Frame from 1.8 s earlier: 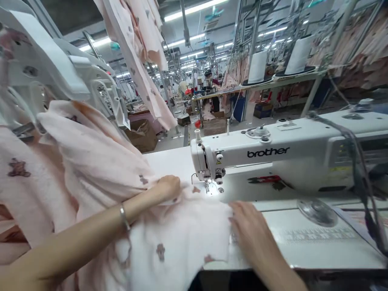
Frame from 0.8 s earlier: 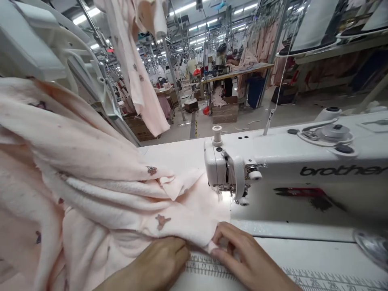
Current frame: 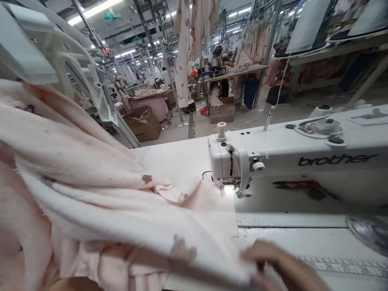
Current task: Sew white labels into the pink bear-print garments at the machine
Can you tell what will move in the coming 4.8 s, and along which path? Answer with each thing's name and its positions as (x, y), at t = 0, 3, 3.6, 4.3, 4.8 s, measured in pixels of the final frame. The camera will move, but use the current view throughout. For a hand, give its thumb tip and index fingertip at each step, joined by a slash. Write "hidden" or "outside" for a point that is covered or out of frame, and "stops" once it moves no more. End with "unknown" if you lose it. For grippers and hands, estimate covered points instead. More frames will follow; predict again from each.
pink bear-print garment: (121, 210) (105, 192) (105, 192) (129, 193) (132, 190)
small white label: hidden (225, 232) (215, 229) (214, 205) (220, 206)
right hand: (255, 247)/(247, 238) (250, 240)/(238, 230) (220, 226)/(219, 234) (229, 241)/(224, 226) (229, 233)/(228, 236)

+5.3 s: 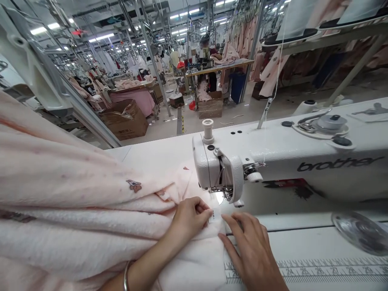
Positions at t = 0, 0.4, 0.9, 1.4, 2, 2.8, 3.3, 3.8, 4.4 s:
small white label: (215, 215) (214, 216) (214, 214) (214, 214) (213, 216) (213, 216) (210, 203) (209, 204) (208, 199)
left hand: (211, 210)/(208, 214) (210, 210)/(208, 214) (210, 211)/(208, 213) (209, 211)/(208, 214) (207, 241)/(211, 221) (210, 252)/(215, 223) (204, 236)/(211, 212) (203, 236)/(211, 213) (203, 230)/(210, 208)
right hand: (226, 233)/(224, 220) (227, 235)/(221, 221) (226, 234)/(220, 220) (226, 234)/(220, 219) (228, 233)/(220, 220) (227, 234)/(220, 218) (220, 220)/(215, 208) unknown

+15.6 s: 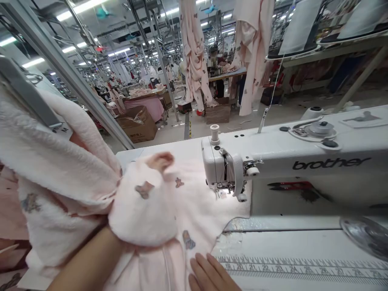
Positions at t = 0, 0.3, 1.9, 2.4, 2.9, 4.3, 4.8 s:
pink bear-print garment: (145, 214) (156, 218) (122, 239) (122, 239) (122, 239) (143, 211) (148, 207)
small white label: hidden hidden hidden hidden (208, 270) (206, 208) (220, 207)
right hand: (202, 287)/(192, 281) (220, 276)/(212, 276) unknown

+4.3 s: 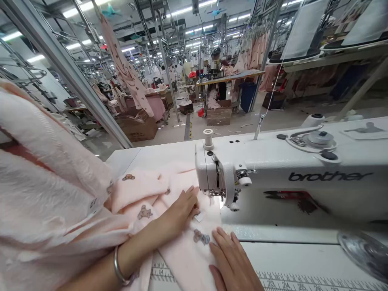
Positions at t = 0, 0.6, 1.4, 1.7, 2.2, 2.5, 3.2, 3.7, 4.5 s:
pink bear-print garment: (133, 214) (139, 210) (140, 211) (139, 211) (139, 212) (138, 213) (139, 212) (139, 209) (139, 206)
small white label: (199, 215) (214, 214) (213, 216) (213, 216) (214, 216) (209, 214) (213, 216) (213, 211) (210, 203)
left hand: (199, 208)/(199, 212) (210, 211)/(208, 216) (209, 212)/(207, 216) (208, 212)/(207, 215) (208, 212)/(209, 216) (199, 221)/(207, 209) (204, 245)/(214, 223) (204, 241)/(213, 219) (201, 227)/(210, 209)
right hand: (215, 264)/(210, 248) (219, 242)/(224, 224) (221, 242)/(220, 221) (220, 243)/(219, 222) (220, 243)/(219, 222) (220, 243)/(219, 222) (220, 242)/(225, 219) (217, 236)/(216, 217) (215, 223)/(214, 209)

